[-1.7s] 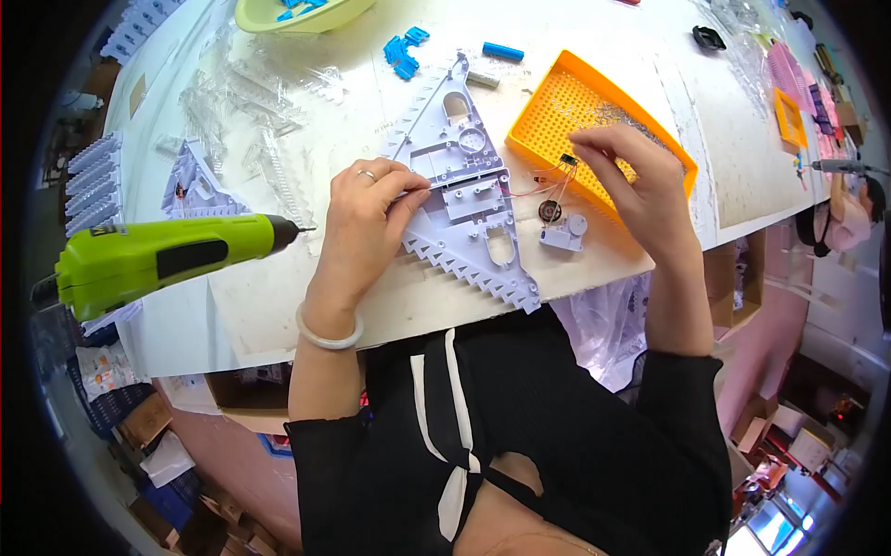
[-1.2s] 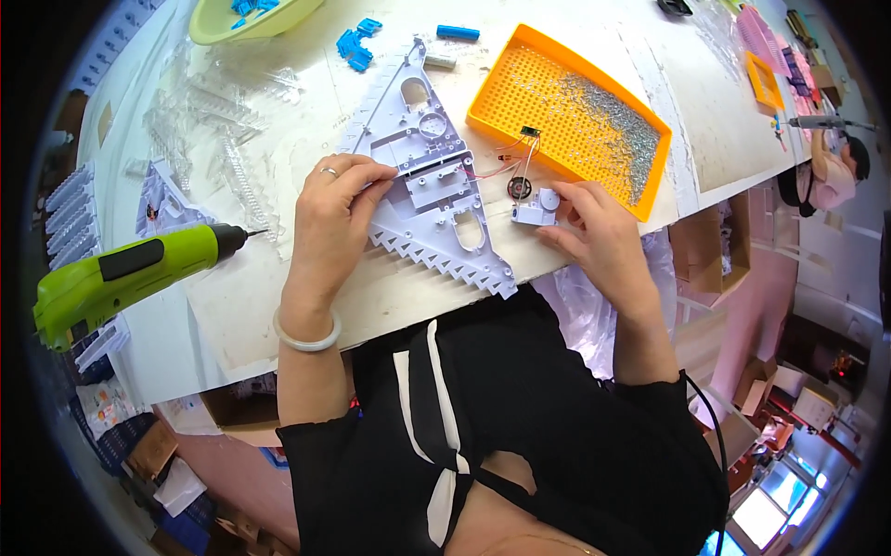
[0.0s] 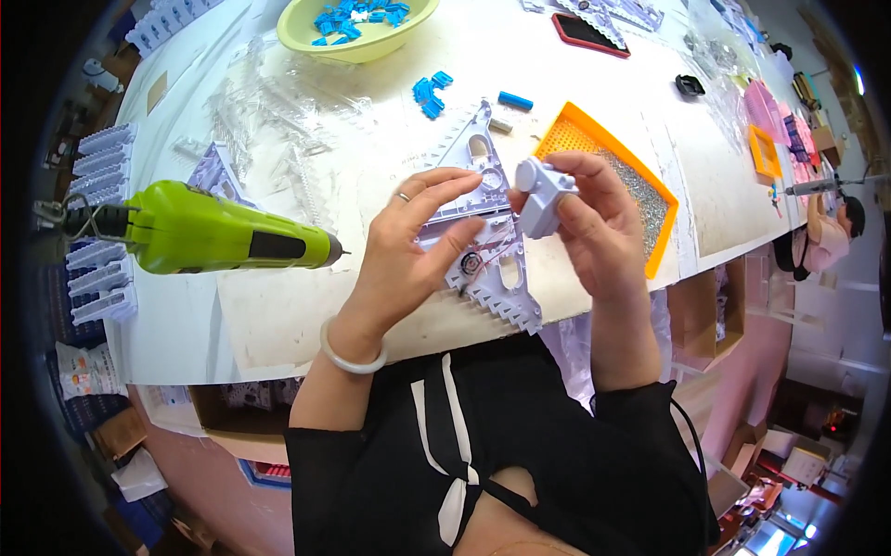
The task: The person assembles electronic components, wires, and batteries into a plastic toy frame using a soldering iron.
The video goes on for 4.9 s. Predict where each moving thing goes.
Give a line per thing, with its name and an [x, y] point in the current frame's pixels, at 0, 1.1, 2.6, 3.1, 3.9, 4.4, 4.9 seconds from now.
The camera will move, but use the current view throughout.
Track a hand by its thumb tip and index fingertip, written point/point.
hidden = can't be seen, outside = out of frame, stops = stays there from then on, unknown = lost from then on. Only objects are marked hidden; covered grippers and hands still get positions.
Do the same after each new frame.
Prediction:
small lavender plastic motor module: [542, 195] [455, 206] [473, 218] [450, 193] [457, 203] [443, 198] [447, 201]
left hand: [477, 231]/[474, 182] [446, 236]/[429, 201] [467, 241]/[455, 207] [419, 200]/[416, 187] [431, 202]/[449, 202] [426, 218]/[425, 196] [430, 224]/[428, 208]
right hand: [556, 209]/[548, 161] [460, 226]/[464, 194] [487, 234]/[481, 206] [470, 207]/[459, 183] [468, 206]/[465, 184] [454, 181]/[447, 178] [451, 193]/[451, 190]

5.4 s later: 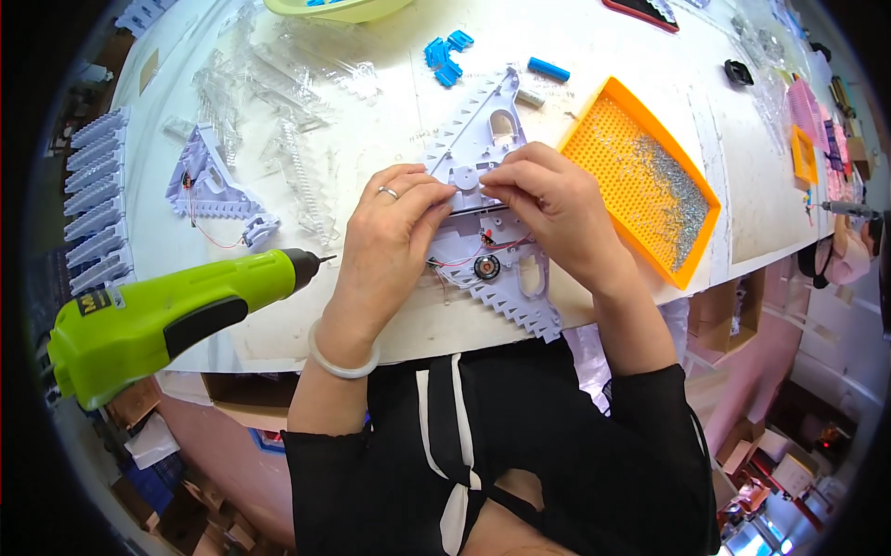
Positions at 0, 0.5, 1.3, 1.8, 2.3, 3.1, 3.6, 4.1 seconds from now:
lavender triangular toothed toy shell half: [480, 139] [480, 139] [475, 152] [479, 148] [499, 150] [496, 149] [500, 162] [511, 140]
left hand: [442, 208]/[448, 192] [444, 202]/[445, 189] [453, 206]/[419, 161] [444, 213]/[422, 173] [471, 209]/[456, 166] [479, 217]/[468, 174] [473, 216]/[464, 176] [368, 169]/[397, 141]
right hand: [493, 195]/[487, 175] [473, 183]/[468, 160] [471, 190]/[470, 170] [481, 198]/[477, 174] [494, 187]/[487, 165] [487, 190]/[490, 178] [491, 199]/[499, 182] [302, 311]/[253, 102]

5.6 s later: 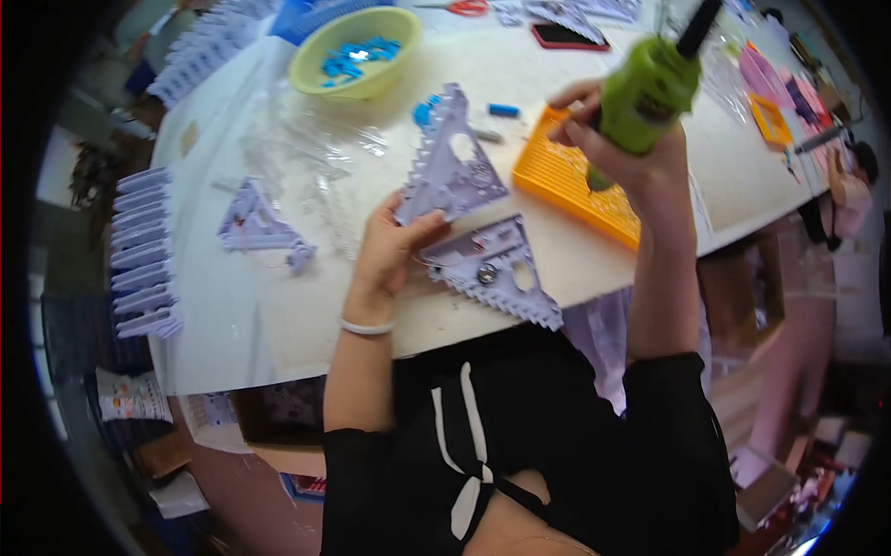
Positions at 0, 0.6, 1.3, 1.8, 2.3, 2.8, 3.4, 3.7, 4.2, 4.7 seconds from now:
small lavender plastic motor module: [434, 203] [455, 215] [455, 216] [452, 214] [458, 210] stops
lavender triangular toothed toy shell half: [450, 170] [464, 189] [464, 188] [461, 187] [464, 183] [460, 183] stops
green electric screwdriver: [638, 108] [620, 89] [612, 90] [601, 88] [552, 104] [530, 131] [499, 134] [488, 134] stops
left hand: [441, 220]/[432, 193] [449, 227]/[440, 205] [450, 227]/[440, 207] [448, 224]/[439, 207] [456, 222]/[445, 203] [458, 219]/[447, 200] [463, 222]/[450, 202] stops
right hand: [568, 136]/[575, 115] [565, 87]/[576, 82] [561, 88]/[574, 83] [551, 91]/[561, 86] [514, 114]/[523, 115] [464, 163]/[480, 144] [439, 161]/[457, 157] [432, 160]/[450, 159] [420, 175]/[434, 172] [415, 183]/[429, 167]

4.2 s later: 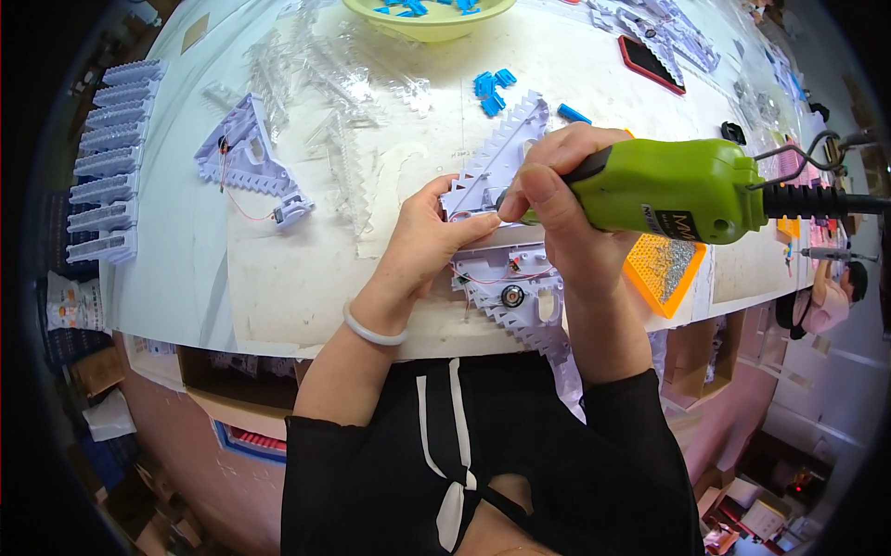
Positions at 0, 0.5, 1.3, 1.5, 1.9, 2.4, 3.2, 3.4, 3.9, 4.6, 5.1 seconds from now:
lavender triangular toothed toy shell half: [501, 164] [503, 165] [556, 176] [561, 175] [561, 174] [555, 175] [536, 173] [532, 173] [529, 172] [531, 198] [549, 185]
green electric screwdriver: [645, 188] [637, 182] [722, 171] [712, 161] [711, 160] [714, 155] [704, 194] [700, 194] [687, 197] [709, 214] [711, 194]
left hand: [500, 217]/[484, 184] [500, 217]/[486, 183] [481, 215]/[467, 182] stops
right hand: [515, 176]/[535, 179] [498, 181]/[524, 166] [676, 135]/[686, 137] [665, 129]/[677, 130] [663, 127]/[675, 128] [667, 125]/[677, 124] [604, 169]/[626, 158] [602, 172]/[624, 161] [577, 177]/[600, 167] [612, 186]/[635, 174] [600, 165]/[621, 167]

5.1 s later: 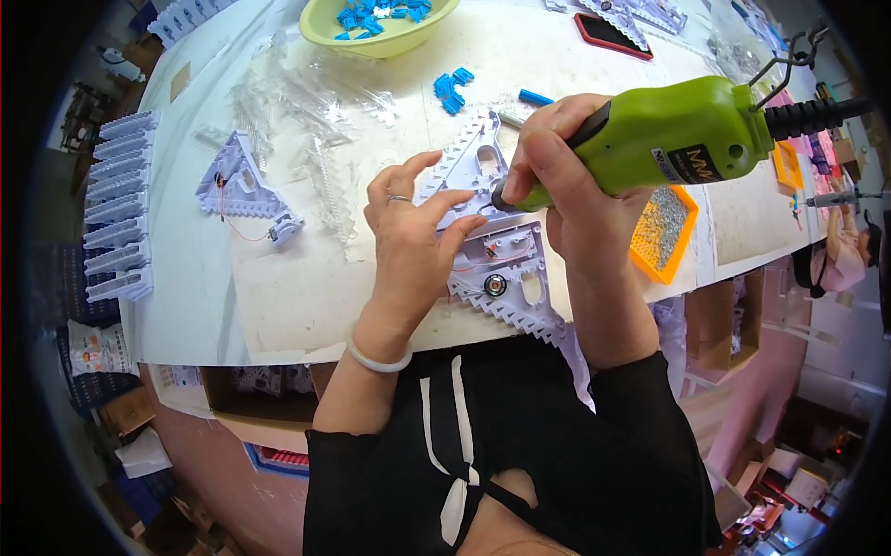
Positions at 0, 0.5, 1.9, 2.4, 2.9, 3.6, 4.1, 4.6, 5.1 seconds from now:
lavender triangular toothed toy shell half: [473, 167] [509, 161] [490, 186] [466, 191] [459, 187] [460, 190] [459, 189] [448, 179] hidden
green electric screwdriver: [645, 139] [618, 149] [677, 211] [629, 201] [621, 206] [614, 187] [612, 186] [591, 163] [584, 167]
left hand: [474, 220]/[466, 199] [470, 236]/[471, 230] [472, 222]/[451, 198] stops
right hand: [521, 138]/[544, 135] [541, 152]/[562, 152] [580, 193]/[600, 194] [507, 205]/[535, 182] [510, 202]/[536, 186] [491, 193]/[511, 196] [481, 210]/[504, 214] [449, 193]/[470, 182] [459, 185]/[477, 180]

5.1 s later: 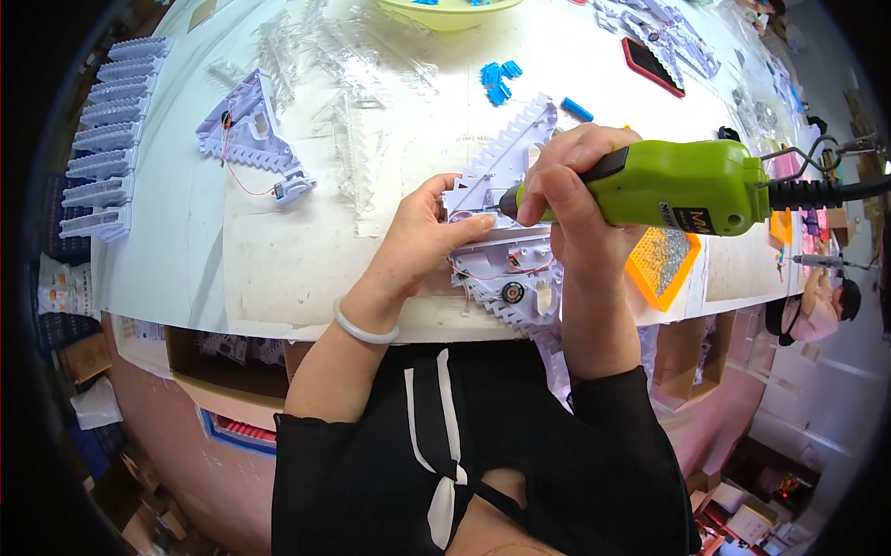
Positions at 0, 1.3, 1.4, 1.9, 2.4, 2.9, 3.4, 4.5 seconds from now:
small lavender plastic motor module: hidden [491, 204] [491, 206] [493, 190] [496, 176] [493, 188] [492, 199] [498, 210]
lavender triangular toothed toy shell half: hidden [502, 166] [502, 167] [498, 192] [511, 161] [508, 170] [511, 173] [521, 190]
green electric screwdriver: [647, 186] [634, 190] [635, 186] [433, 18] [258, 134] stops
right hand: [538, 173]/[555, 173] [497, 208]/[528, 205] [504, 211]/[534, 208] [364, 112]/[398, 54] [565, 227]/[562, 210] [580, 285]/[576, 276] [556, 218]/[553, 215] [576, 302]/[572, 283]

